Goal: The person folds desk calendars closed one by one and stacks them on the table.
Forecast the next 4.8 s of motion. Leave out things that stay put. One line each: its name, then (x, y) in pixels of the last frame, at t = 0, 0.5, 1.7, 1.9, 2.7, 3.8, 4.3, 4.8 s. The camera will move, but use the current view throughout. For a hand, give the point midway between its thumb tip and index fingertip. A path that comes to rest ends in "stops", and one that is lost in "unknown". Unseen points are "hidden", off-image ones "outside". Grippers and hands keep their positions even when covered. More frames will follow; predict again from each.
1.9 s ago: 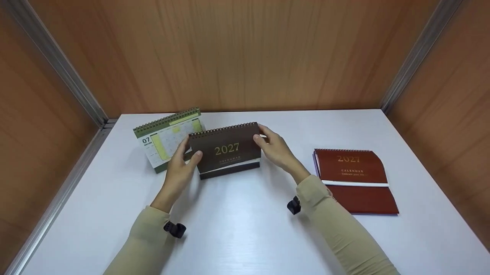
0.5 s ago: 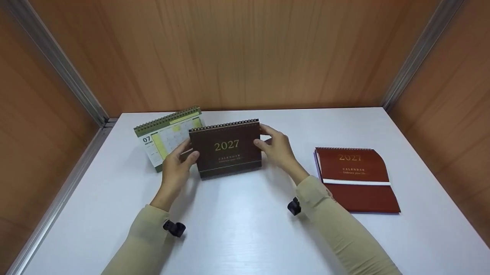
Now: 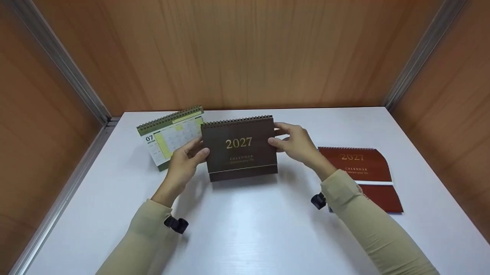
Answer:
dark brown desk calendar: (240, 149) (258, 155) (269, 164) (269, 165) (269, 166) (269, 172) stops
left hand: (202, 143) (222, 146) (235, 152) (236, 152) (238, 155) (239, 162) (237, 161) (236, 147)
right hand: (265, 133) (284, 142) (293, 147) (293, 147) (293, 151) (290, 157) (290, 155) (284, 142)

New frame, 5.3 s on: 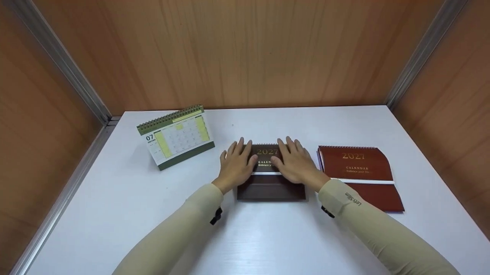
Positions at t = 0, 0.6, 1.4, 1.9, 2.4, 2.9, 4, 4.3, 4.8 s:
left hand: (251, 148) (254, 156) (255, 160) (255, 160) (255, 161) (254, 162) (230, 153) (228, 158) (232, 163)
right hand: (273, 148) (269, 155) (268, 159) (267, 160) (267, 160) (270, 161) (295, 148) (299, 151) (295, 158)

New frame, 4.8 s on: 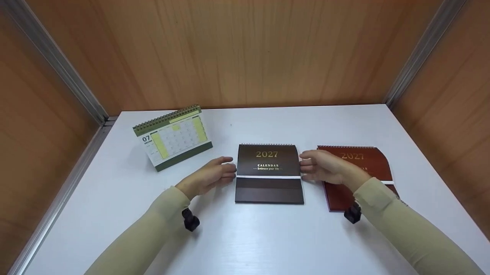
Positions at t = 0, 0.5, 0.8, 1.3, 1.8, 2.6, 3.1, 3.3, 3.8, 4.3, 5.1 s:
dark brown desk calendar: (269, 173) (269, 173) (269, 173) (268, 173) (269, 173) (276, 161) (297, 156) (311, 156) (336, 160) (349, 165) (361, 171)
left hand: (230, 164) (233, 165) (234, 167) (234, 168) (233, 170) (239, 158) (257, 151) (270, 151) (298, 155) (312, 163) (326, 173)
right hand: (293, 158) (293, 158) (292, 158) (293, 157) (290, 158) (302, 144) (325, 138) (337, 140) (359, 149) (366, 152) (378, 159)

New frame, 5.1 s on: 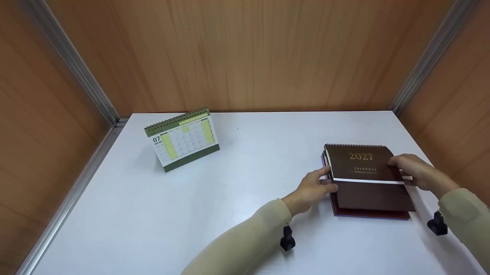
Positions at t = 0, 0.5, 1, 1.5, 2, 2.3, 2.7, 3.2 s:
left hand: (331, 177) (332, 179) (332, 182) (335, 184) (331, 183) (316, 176) (275, 156) (209, 129)
right hand: (384, 165) (386, 165) (385, 166) (384, 167) (384, 167) (385, 162) (375, 140) (330, 127)

